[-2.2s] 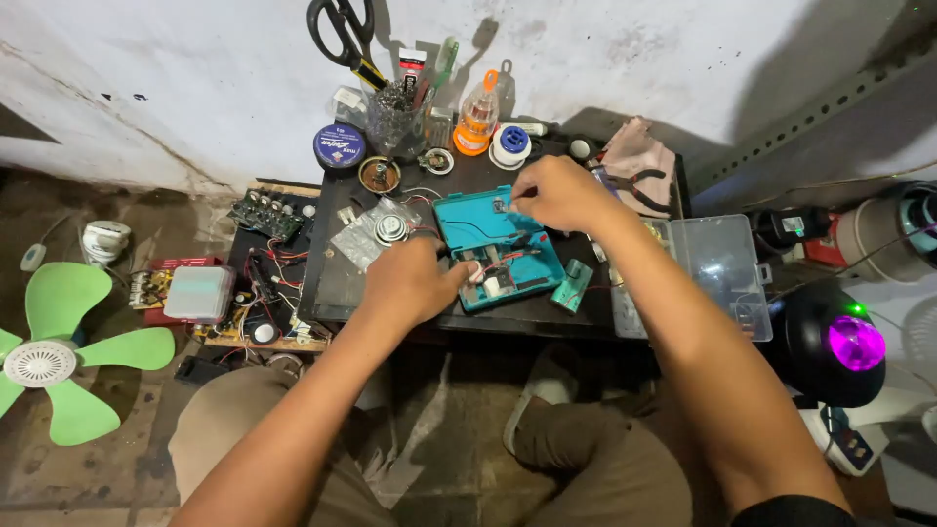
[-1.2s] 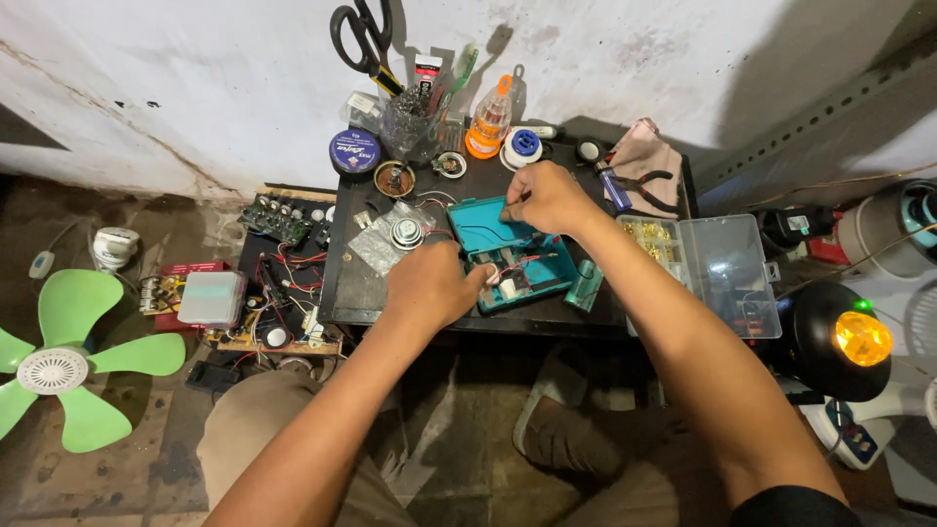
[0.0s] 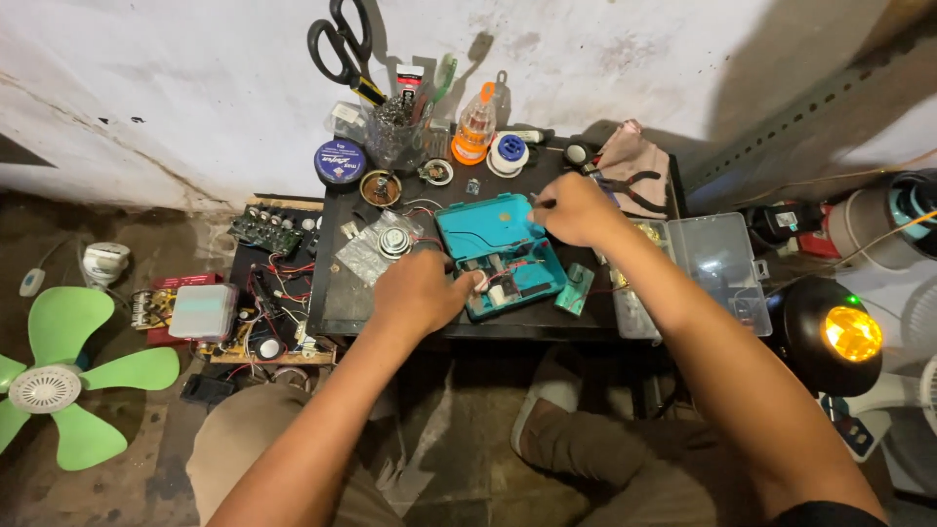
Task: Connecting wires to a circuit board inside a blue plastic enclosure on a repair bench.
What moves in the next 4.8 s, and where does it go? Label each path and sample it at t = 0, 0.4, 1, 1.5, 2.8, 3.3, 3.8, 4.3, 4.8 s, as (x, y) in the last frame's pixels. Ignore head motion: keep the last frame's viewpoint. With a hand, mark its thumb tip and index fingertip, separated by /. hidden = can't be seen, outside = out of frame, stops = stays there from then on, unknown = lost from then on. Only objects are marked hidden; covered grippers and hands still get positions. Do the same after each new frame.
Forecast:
left hand: (473, 279)/(445, 275) (471, 276)/(448, 269) (467, 274)/(445, 270) (455, 248)/(457, 227) (493, 278)/(486, 265) (495, 277)/(498, 272) (508, 287)/(510, 277) (498, 285)/(502, 280) (507, 273)/(512, 272)
right hand: (531, 216)/(536, 207) (543, 220)/(545, 210) (515, 255)/(506, 250) (516, 259)/(509, 252) (569, 225)/(558, 219) (555, 263)/(545, 254) (524, 268)/(518, 270) stops

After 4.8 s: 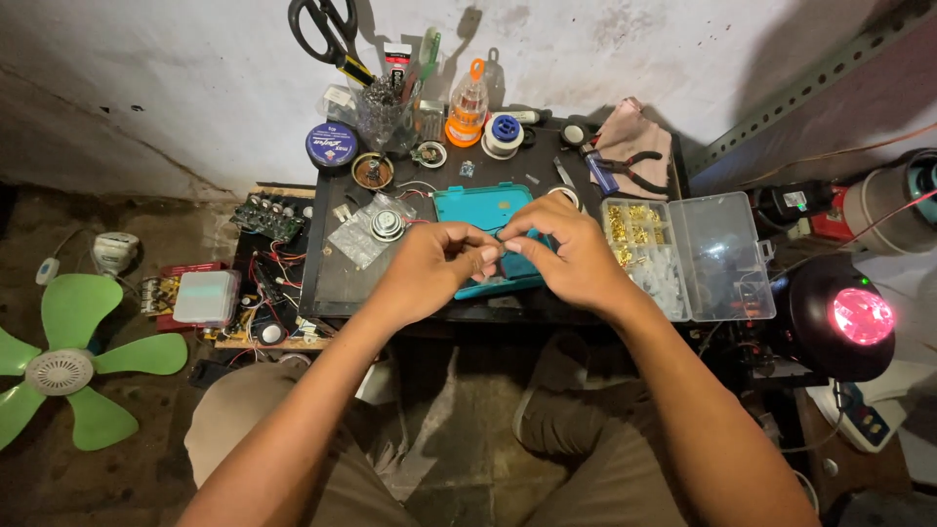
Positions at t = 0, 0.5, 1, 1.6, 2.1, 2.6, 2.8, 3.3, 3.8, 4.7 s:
thin red and black wires: (498, 243) (499, 232) (520, 219) (551, 224) (555, 228) (555, 233) (556, 237) (558, 243) (554, 230) (555, 242)
left hand: (496, 251)/(502, 251) (480, 244)/(483, 231) (520, 210)/(521, 197) (529, 228)/(538, 225) (534, 230)/(545, 228) (536, 236)/(543, 233) (535, 242)/(543, 238) (536, 250)/(542, 243) (532, 239)/(538, 239) (537, 248)/(544, 245)
right hand: (511, 239)/(506, 241) (518, 229)/(514, 223) (517, 226)/(523, 214) (558, 220)/(548, 213) (561, 227)/(554, 227) (562, 236)/(561, 239) (561, 239)/(562, 239) (563, 245)/(562, 243) (562, 241)/(555, 232) (558, 245)/(559, 243)

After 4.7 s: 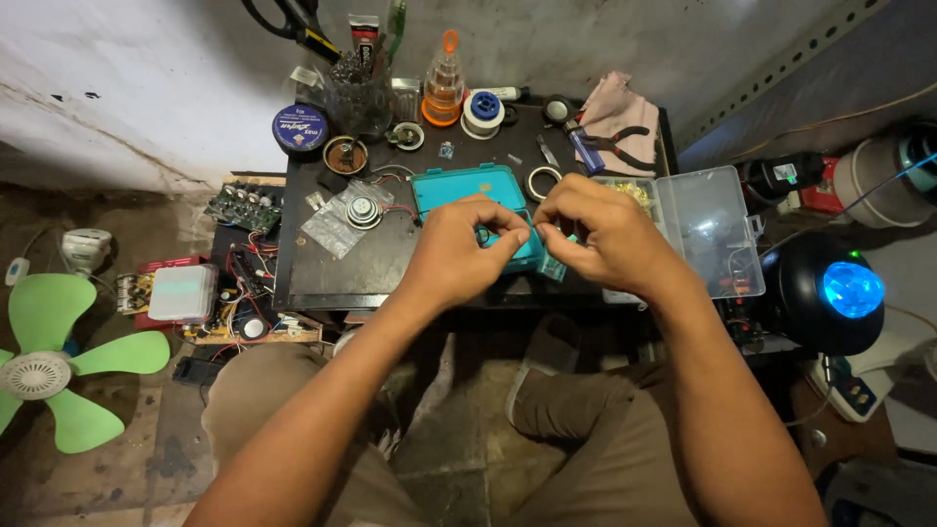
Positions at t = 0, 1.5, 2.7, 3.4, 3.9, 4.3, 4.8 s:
thin red and black wires: (530, 225) (480, 220) (442, 221) (469, 231) (469, 231) (479, 244) (488, 249)
left hand: (517, 232)/(524, 229) (471, 193)/(474, 187) (408, 225)/(416, 207) (404, 219)/(414, 201) (445, 246)/(445, 231) (450, 261)/(453, 253) (477, 262)/(462, 255)
right hand: (538, 228)/(539, 226) (491, 249)/(491, 231) (481, 259)/(473, 253) (505, 235)/(496, 228) (507, 242)/(503, 229) (507, 241)/(505, 234) (508, 248)/(505, 244)

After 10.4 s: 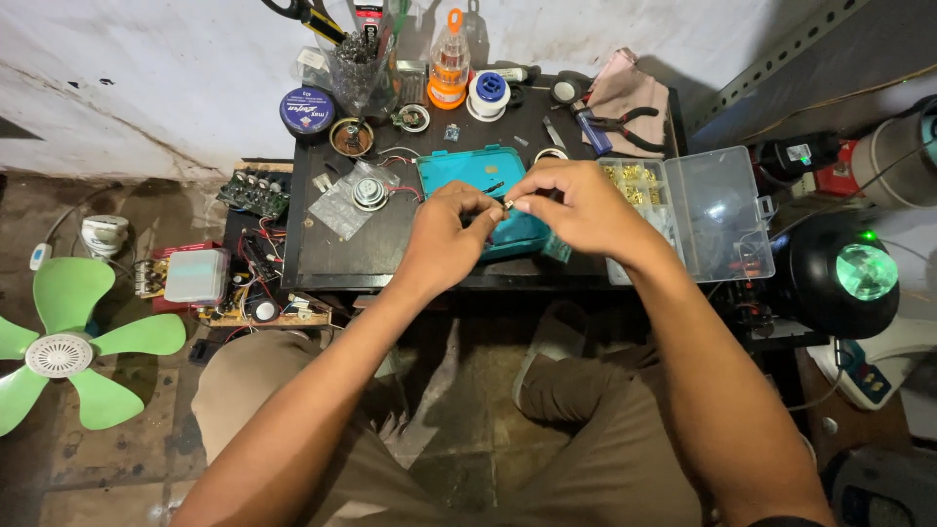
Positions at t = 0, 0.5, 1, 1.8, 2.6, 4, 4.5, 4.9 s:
thin red and black wires: (507, 205) (503, 208) (505, 205) (504, 201) (503, 192) (494, 186) (490, 186) (486, 187)
left hand: (494, 210)/(503, 216) (496, 210)/(503, 221) (498, 212)/(503, 206) (499, 209)/(503, 211) (491, 202)/(493, 210) (484, 199)/(483, 200) stops
right hand: (520, 201)/(513, 204) (513, 206)/(508, 205) (516, 203)/(511, 202) (516, 203)/(510, 202) (514, 195)/(504, 194) (507, 179)/(500, 170) (497, 189)/(488, 178) (492, 184)/(487, 180)

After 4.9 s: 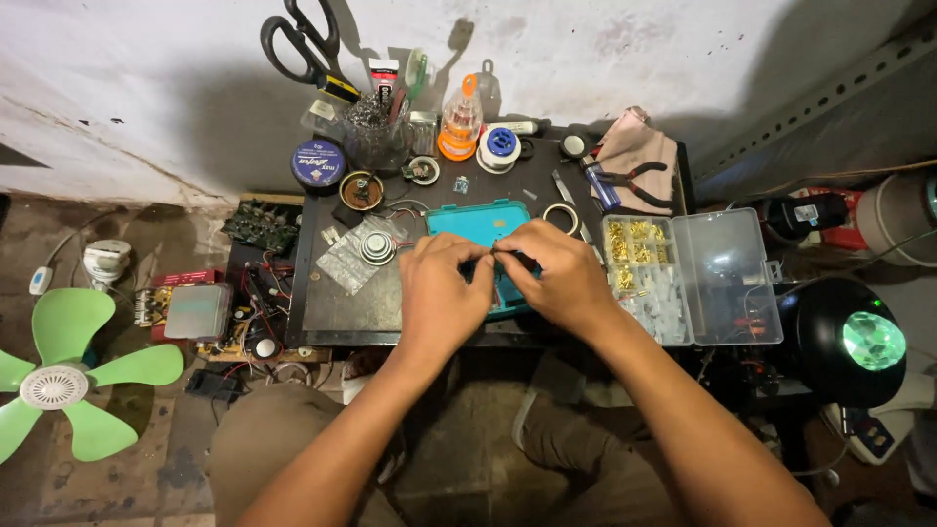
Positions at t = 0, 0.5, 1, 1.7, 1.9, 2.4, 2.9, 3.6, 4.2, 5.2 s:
left hand: (487, 263)/(489, 259) (492, 268)/(494, 264) (490, 263)/(490, 259) (496, 264)/(496, 260) (496, 262)/(497, 259) (485, 264)/(491, 270) stops
right hand: (500, 251)/(495, 248) (506, 253)/(511, 255) (499, 252)/(502, 252) (505, 258)/(511, 255) (510, 258)/(512, 257) (510, 255)/(499, 247) (508, 263)/(509, 265) (512, 260)/(508, 258) (517, 259)/(509, 251) (513, 262)/(506, 248)

